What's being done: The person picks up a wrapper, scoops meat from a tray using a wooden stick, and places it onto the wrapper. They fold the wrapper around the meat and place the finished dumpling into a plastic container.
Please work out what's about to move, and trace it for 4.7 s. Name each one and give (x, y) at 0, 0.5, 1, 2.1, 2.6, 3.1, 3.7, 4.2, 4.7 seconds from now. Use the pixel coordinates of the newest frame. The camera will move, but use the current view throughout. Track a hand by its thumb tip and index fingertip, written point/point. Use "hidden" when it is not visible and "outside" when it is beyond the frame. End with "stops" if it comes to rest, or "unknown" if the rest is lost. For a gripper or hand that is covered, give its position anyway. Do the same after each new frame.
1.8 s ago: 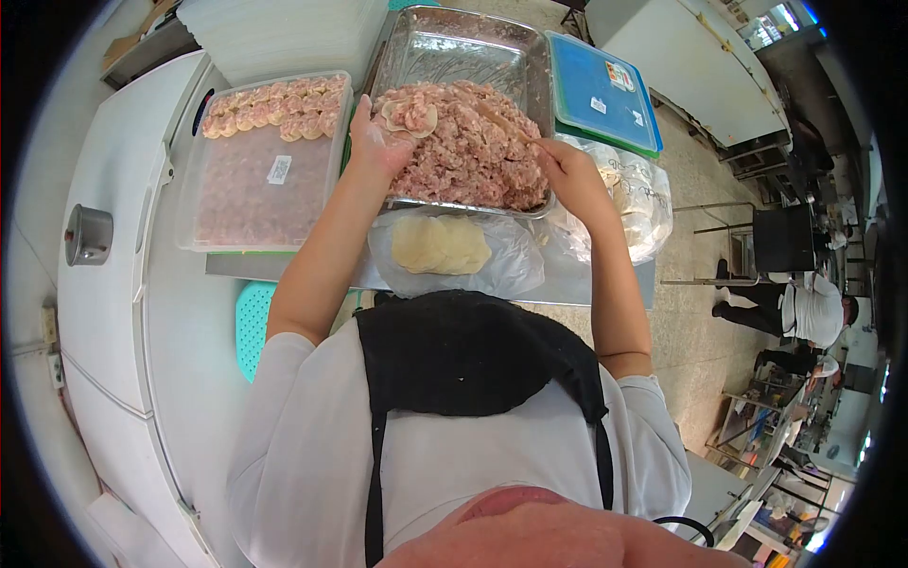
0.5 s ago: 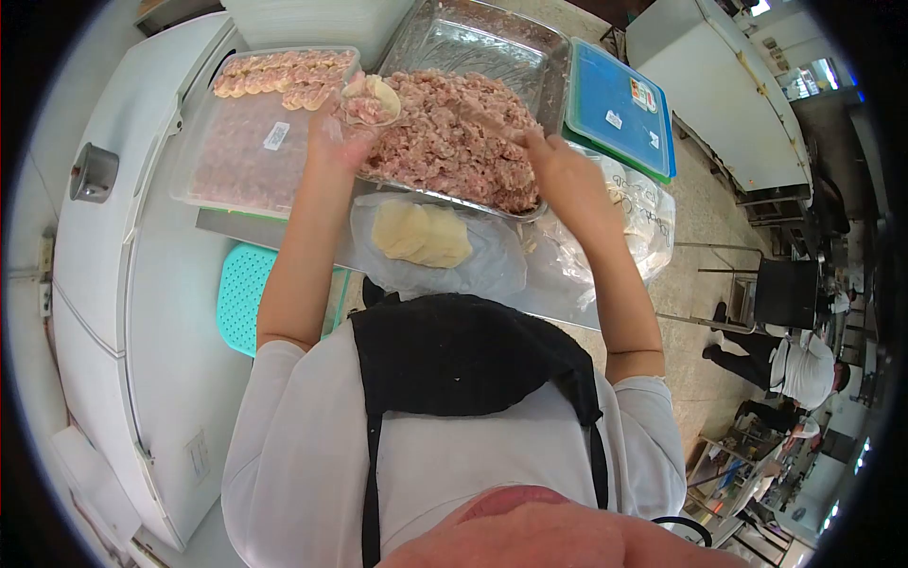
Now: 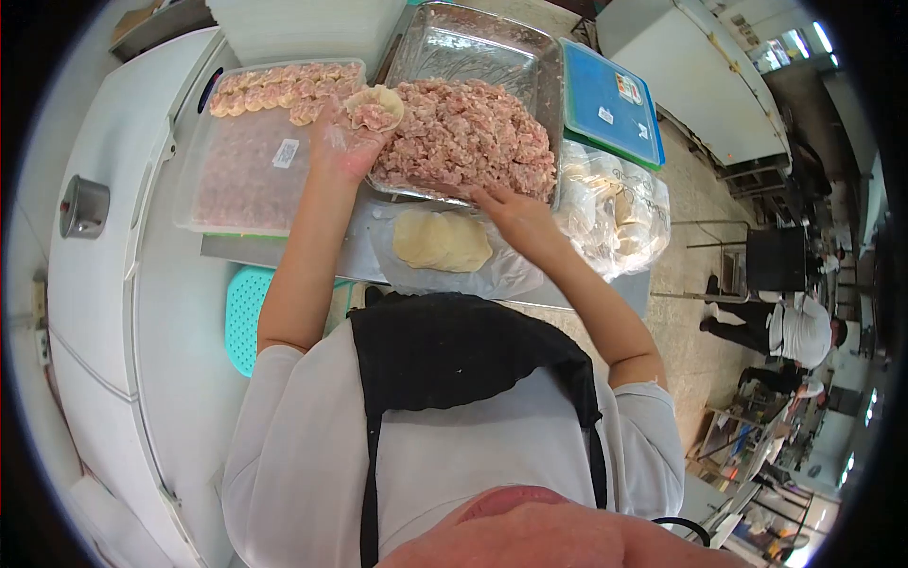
wooden stick: (454, 190) (501, 157) (572, 147) (567, 130) (483, 202) (522, 165) (557, 189) (562, 177) (522, 172)
dumpling wrapper with meat filling: (372, 112) (448, 129) (478, 115) (424, 134) (375, 144) (399, 162) (481, 194) (503, 188) (476, 164)
left hand: (334, 92)/(364, 81) (403, 86)/(445, 94) (486, 117)/(487, 94) (459, 152)/(436, 120) (401, 157)/(379, 127) (422, 177)/(404, 140) (509, 199)/(500, 169) (522, 201)/(517, 173) (495, 179)/(480, 155)
right hand: (499, 209)/(478, 185) (550, 185)/(534, 158) (597, 163)/(584, 143) (581, 131)/(592, 133) (512, 198)/(524, 196) (551, 168)/(559, 169) (592, 204)/(590, 207) (602, 188)/(589, 177) (556, 183)/(552, 171)

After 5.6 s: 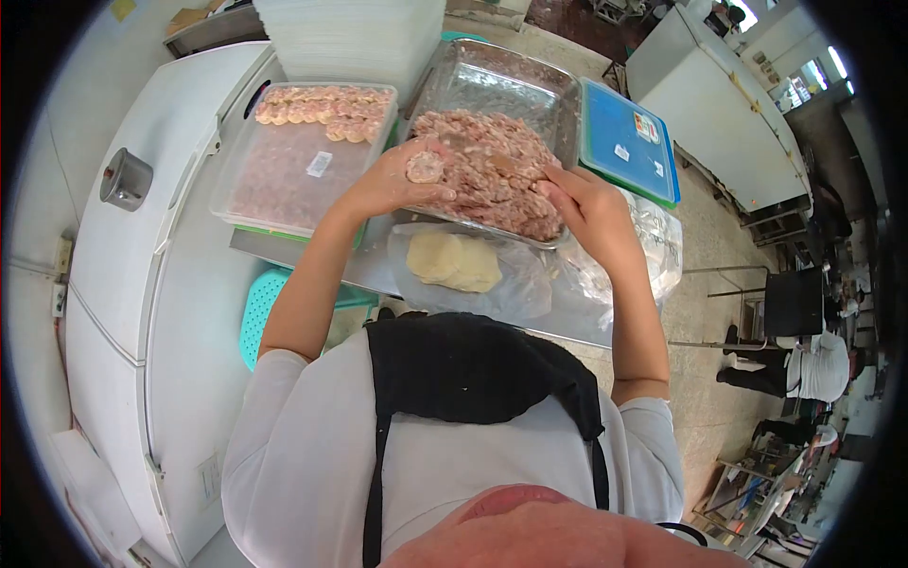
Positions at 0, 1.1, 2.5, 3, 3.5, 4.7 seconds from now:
wooden stick: (504, 165) (480, 194) (534, 218) (502, 184) (500, 180) (541, 210)
dumpling wrapper with meat filling: (424, 168) (319, 121) hidden hidden hidden hidden
dumpling wrapper with meat filling: hidden hidden (459, 247) (452, 198) (444, 163) (510, 199)
left hand: (444, 183)/(437, 149) (326, 126)/(318, 85) (464, 232)/(471, 234) (445, 174)/(464, 178) (412, 114)/(453, 120) (521, 220)/(519, 188)
right hand: (542, 189)/(541, 171) (501, 228)/(492, 229) (552, 219)/(565, 227) (516, 198)/(506, 212) (522, 209)/(525, 193) (565, 220)/(554, 211)

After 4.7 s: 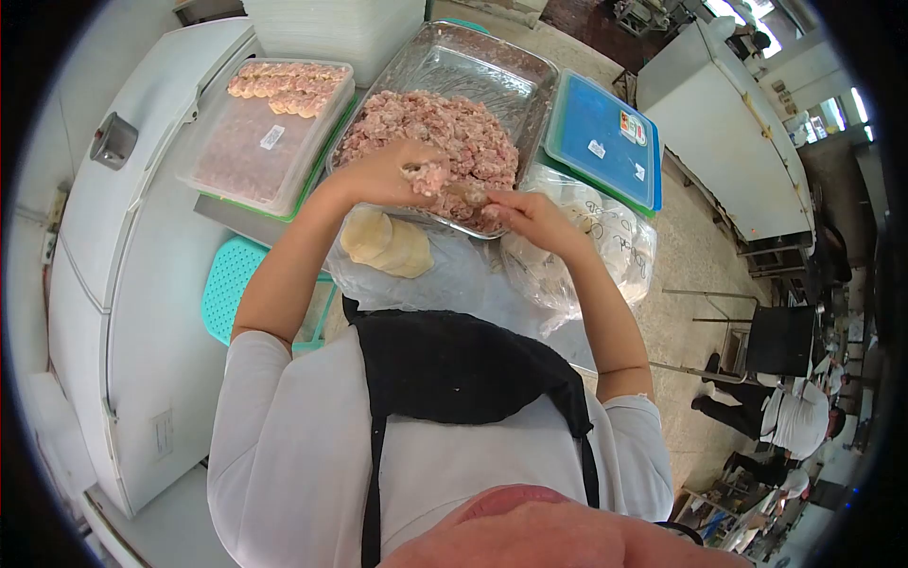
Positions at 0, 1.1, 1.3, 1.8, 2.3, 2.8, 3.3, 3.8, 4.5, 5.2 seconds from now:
wooden stick: (468, 195) (430, 171) (428, 134) (384, 157) (426, 155) (473, 198) (410, 181) (456, 216) (384, 184) (414, 150)
dumpling wrapper with meat filling: (426, 177) (394, 149) (355, 137) (248, 115) (261, 99) hidden hidden hidden hidden hidden
dumpling wrapper with meat filling: hidden (366, 234) (366, 234) (366, 234) (366, 234) (366, 234) (378, 243) (365, 231) (363, 226) (360, 123)
left hand: (433, 201)/(440, 168) (407, 168)/(406, 123) (367, 159)/(371, 111) (252, 130)/(256, 108) (269, 102)/(262, 71) (329, 170)/(336, 151) (377, 236)/(373, 223) (360, 209)/(361, 206) (364, 207)/(375, 196) (313, 94)/(350, 90)
right hand: (493, 207)/(486, 197) (479, 195)/(481, 175) (471, 165)/(472, 147) (401, 178)/(408, 163) (437, 191)/(440, 180) (517, 204)/(536, 214) (444, 188)/(455, 191) (468, 226)/(487, 233) (395, 188)/(412, 196) (438, 168)/(447, 166)

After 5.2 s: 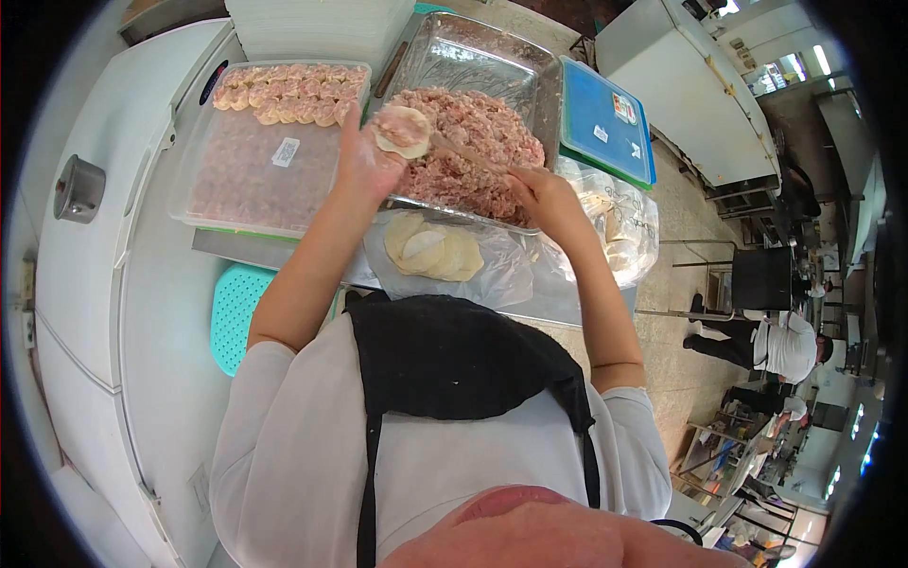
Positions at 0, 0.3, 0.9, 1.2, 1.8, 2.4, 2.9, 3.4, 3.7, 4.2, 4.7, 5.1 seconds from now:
wooden stick: (475, 159) (457, 173) (479, 141) (486, 146) (536, 179) (527, 171) (535, 177) (457, 156) (447, 155) (450, 153) (431, 172) (461, 197)
dumpling wrapper with meat filling: (403, 131) (377, 124) (421, 144) (437, 133) (496, 170) (457, 157) (471, 168) (386, 136) (258, 123) (253, 108) hidden hidden
left hand: (348, 101)/(396, 95) (328, 99)/(365, 92) (374, 103)/(415, 103) (412, 87)/(457, 96) (529, 204)/(535, 164) (484, 172)/(461, 136) (500, 192)/(491, 161) (412, 158)/(398, 119) (265, 144)/(259, 120) (260, 114)/(247, 77) (380, 206)/(390, 176) (440, 254)/(444, 235)
right hand: (507, 178)/(508, 173) (477, 174)/(493, 175) (531, 163)/(527, 157) (543, 185)/(541, 168) (584, 211)/(570, 197) (557, 181)/(551, 167) (575, 199)/(566, 181) (501, 185)/(496, 163) (480, 184)/(482, 172) (481, 189)/(479, 178) (439, 174)/(449, 174) (465, 183)/(469, 193)

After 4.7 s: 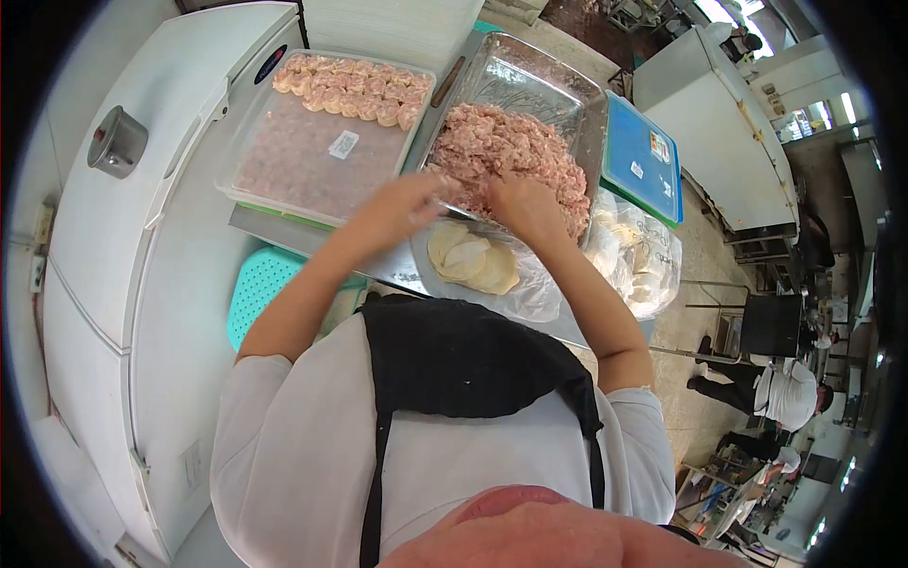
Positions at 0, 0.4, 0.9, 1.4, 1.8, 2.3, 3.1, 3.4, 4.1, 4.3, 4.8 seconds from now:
wooden stick: (485, 186) (510, 214) (547, 186) (561, 210) (574, 213) (545, 183) (556, 180) (529, 192) (577, 187) (594, 188) (571, 172)
dumpling wrapper with meat filling: hidden (485, 261) (472, 257) (485, 259) (502, 186) (489, 159) (514, 151) (502, 173) (522, 146) (517, 165) (546, 174)
left hand: (440, 210)/(453, 184) (483, 265)/(488, 248) (465, 251)/(459, 242) (484, 235)/(486, 230) (503, 156)/(515, 164) (455, 111)/(495, 125) (528, 172)/(536, 116) (520, 202)/(522, 174) (511, 114)/(539, 134) (526, 181)/(526, 150) (523, 189)/(522, 164)
right hand: (493, 189)/(501, 190) (517, 201)/(517, 211) (553, 189)/(551, 208) (569, 211)/(561, 231) (586, 219)/(562, 224) (575, 223)/(576, 208) (584, 213)/(569, 207) (560, 221)/(555, 202) (609, 225)/(604, 211) (623, 223)/(618, 202) (599, 191)/(586, 177)

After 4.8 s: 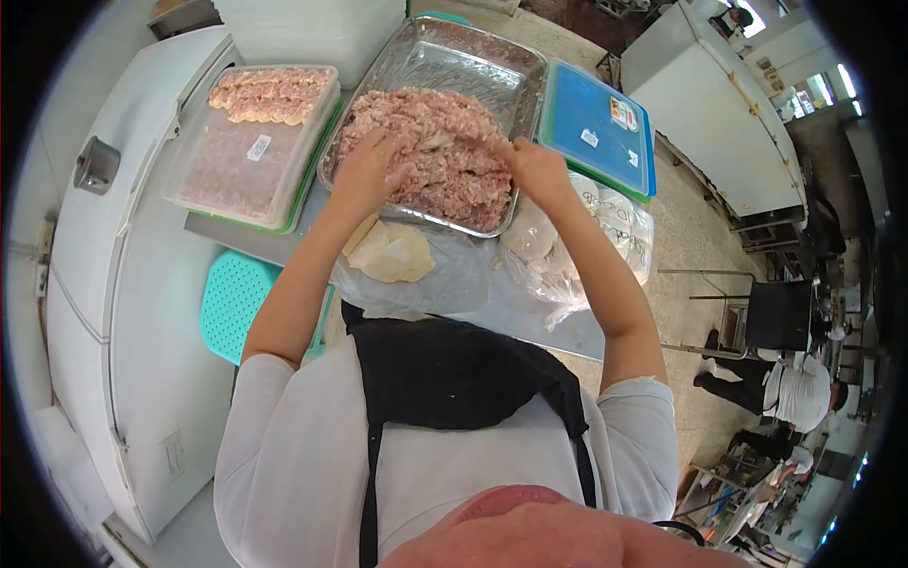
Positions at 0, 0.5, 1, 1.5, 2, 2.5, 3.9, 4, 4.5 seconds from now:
wooden stick: (480, 141) (472, 138) (424, 159) (391, 196) (381, 191) (425, 151) (466, 170) (441, 178) (409, 177)
dumpling wrapper with meat filling: hidden (391, 250) (380, 242) (331, 231) (342, 224) (384, 125) (412, 162) (404, 167) (376, 163)
left hand: (406, 164)/(403, 137) (392, 259)/(389, 242) (371, 228)/(373, 221) (324, 210)/(347, 209) (336, 204)/(355, 204) (334, 99)/(381, 94) (430, 178)/(422, 151) (427, 175)/(421, 154) (399, 194)/(410, 158)
right hand: (515, 158)/(499, 143) (512, 158)/(500, 147) (455, 161)/(465, 158) (396, 190)/(413, 202) (388, 190)/(401, 199) (447, 169)/(450, 161) (506, 194)/(499, 176) (494, 198)/(489, 179) (460, 206)/(455, 189)

